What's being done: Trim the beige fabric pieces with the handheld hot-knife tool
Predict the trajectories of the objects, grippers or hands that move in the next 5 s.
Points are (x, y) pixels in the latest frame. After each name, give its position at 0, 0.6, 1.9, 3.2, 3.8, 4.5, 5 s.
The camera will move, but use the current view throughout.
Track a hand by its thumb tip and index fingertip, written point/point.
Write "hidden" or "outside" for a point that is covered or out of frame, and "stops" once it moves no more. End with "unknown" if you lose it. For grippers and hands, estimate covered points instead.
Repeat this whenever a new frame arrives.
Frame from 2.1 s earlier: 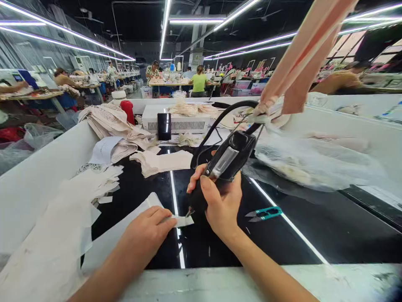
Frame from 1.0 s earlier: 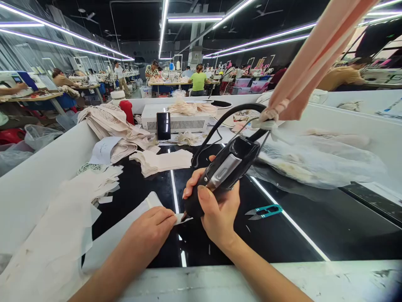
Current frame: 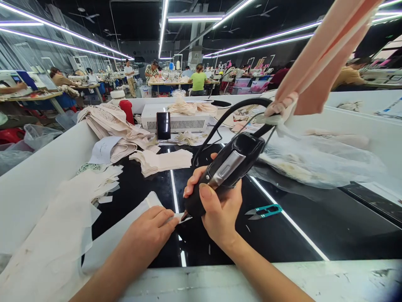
black handheld hot-knife tool: (227, 169) (234, 168) hidden (184, 160) (200, 157) (194, 157) (196, 163)
beige fabric piece: (122, 230) (123, 230) (152, 237) (140, 242) stops
left hand: (169, 222)/(179, 221) (169, 222)/(180, 221) (160, 216)/(164, 218) (160, 224)/(174, 201) (160, 224)/(162, 214) (162, 225)/(165, 211) (162, 226)/(166, 211)
right hand: (196, 180)/(212, 172) (203, 176)/(216, 169) unknown

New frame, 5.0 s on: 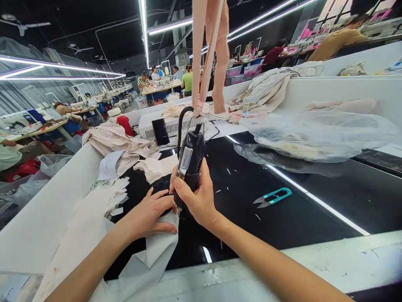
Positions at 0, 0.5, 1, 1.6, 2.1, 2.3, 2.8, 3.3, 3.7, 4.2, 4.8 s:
black handheld hot-knife tool: (190, 163) (192, 164) (191, 167) (199, 164) (204, 173) (214, 178) (218, 170) (179, 158) (179, 159) (184, 163) (193, 165)
beige fabric piece: (155, 253) (155, 254) (155, 254) (162, 248) (161, 247) (163, 246) (162, 246) (163, 246) (164, 247) (165, 246) (170, 245)
left hand: (175, 231)/(176, 215) (174, 231)/(178, 214) (173, 230)/(180, 208) (162, 234)/(171, 237) (158, 220)/(171, 217) (164, 218)/(174, 216) (161, 224)/(170, 219) (161, 224)/(171, 219) (161, 224)/(170, 218) (160, 226)/(171, 220) (168, 234)/(175, 231)
right hand: (170, 177)/(182, 168) (170, 178)/(181, 170) (169, 183)/(177, 172) (176, 175)/(189, 170) (181, 188)/(190, 178) (188, 196)/(195, 181) (189, 187)/(195, 164) (157, 170)/(168, 164) (158, 171)/(166, 166) (160, 176)/(172, 166) (168, 178)/(179, 170)

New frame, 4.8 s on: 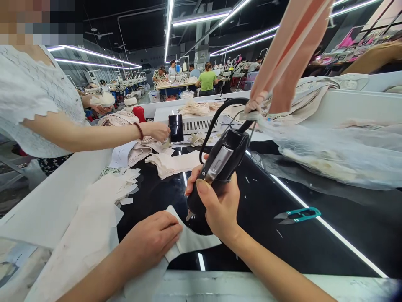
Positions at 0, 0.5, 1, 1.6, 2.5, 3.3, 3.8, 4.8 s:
black handheld hot-knife tool: (221, 168) (211, 170) (223, 179) (291, 196) (269, 192) (253, 182) (344, 153) (344, 153)
beige fabric piece: (179, 245) (178, 247) (178, 245) (167, 220) (167, 220) (169, 218) (173, 229) (176, 162)
left hand: (178, 233)/(184, 231) (175, 235)/(185, 232) (168, 236)/(182, 238) (189, 242)/(195, 241) (187, 248)/(197, 244) (183, 244)/(195, 240) (181, 206)/(181, 213) (163, 158)/(159, 155)
right hand: (193, 177)/(205, 170) (184, 181)/(194, 173) (190, 186)/(202, 176) (225, 196)/(242, 191) (210, 193)/(223, 184) (206, 187)/(218, 182) (246, 208)/(244, 203) (187, 153)/(184, 153)

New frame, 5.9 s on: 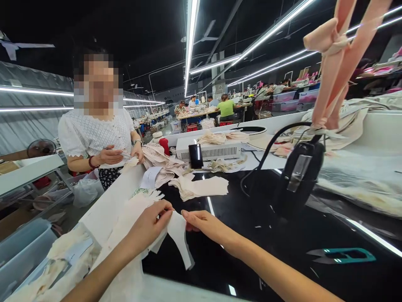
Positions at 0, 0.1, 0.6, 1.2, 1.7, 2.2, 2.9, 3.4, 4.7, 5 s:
black handheld hot-knife tool: (299, 178) (299, 178) (299, 178) (299, 178) (299, 178) (299, 178) (296, 182) (262, 213) (256, 211) (255, 211)
beige fabric piece: (175, 232) (181, 235) (191, 236) (177, 237) (201, 238) (202, 242) (199, 242) (195, 243) stops
left hand: (171, 212)/(172, 216) (180, 218)/(179, 222) (196, 221)/(195, 232) (185, 216)/(190, 218) (207, 260)/(212, 253) (210, 272)/(214, 267) (221, 269)/(224, 280) (218, 269)/(227, 279) (218, 280)/(221, 263) (221, 284)/(224, 266)
right hand: (179, 210)/(183, 229) (182, 213)/(184, 231) (192, 227)/(189, 221) (200, 223)/(198, 226) (223, 217)/(206, 213) (256, 233)/(240, 230) (262, 184)/(279, 170) (233, 221)/(248, 203) (229, 219)/(245, 203) (227, 218)/(243, 203)

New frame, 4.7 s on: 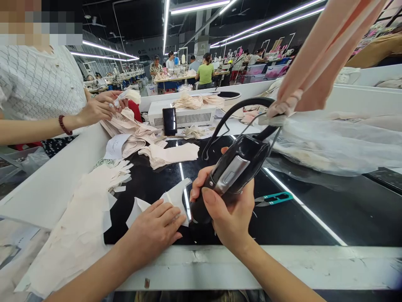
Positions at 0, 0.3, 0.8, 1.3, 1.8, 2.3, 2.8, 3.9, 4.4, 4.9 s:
black handheld hot-knife tool: (232, 174) (231, 174) (232, 174) (231, 174) (230, 174) (228, 174) (223, 172) (224, 170) (218, 182) (239, 167)
beige fabric piece: (165, 203) (165, 202) (165, 202) (164, 203) (163, 203) (162, 204) (162, 204) (164, 204) (167, 205) (169, 214)
left hand: (182, 230)/(186, 217) (185, 234)/(189, 219) (183, 233)/(188, 223) (183, 232)/(187, 223) (183, 233)/(187, 222) (181, 233)/(186, 222) (180, 232)/(185, 222) (183, 230)/(189, 221) (183, 232)/(183, 224) (175, 239)/(184, 234)
right hand: (198, 184)/(217, 166) (196, 183)/(215, 166) (198, 182)/(217, 162) (197, 182)/(216, 165) (197, 182)/(216, 165) (195, 182)/(217, 158) (194, 179)/(214, 159) (194, 176)/(206, 167) (191, 187)/(207, 165) (208, 172)/(219, 165)

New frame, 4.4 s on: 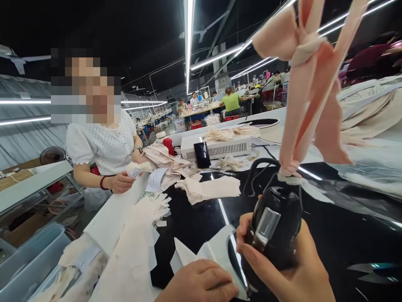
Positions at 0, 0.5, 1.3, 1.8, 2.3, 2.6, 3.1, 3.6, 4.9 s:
black handheld hot-knife tool: (271, 231) (294, 214) (275, 194) (274, 194) (281, 194) (274, 195) (280, 199) (289, 208) (267, 201)
beige fabric piece: (210, 254) (215, 267) (213, 300) (216, 301) outside outside outside outside outside
left hand: outside/(236, 289) outside (238, 272)/(251, 263) (243, 273)/(247, 261) (245, 274)/(248, 263) (248, 275)/(249, 262) (244, 274)/(250, 262) (234, 278)/(243, 277) (232, 277)/(244, 274)
right hand: (238, 234)/(252, 209) (255, 217)/(268, 210) (248, 202)/(263, 198) (247, 203)/(262, 197) (250, 201)/(266, 197) (247, 201)/(262, 197) (251, 205)/(264, 199) (256, 212)/(274, 209) (238, 205)/(251, 197)

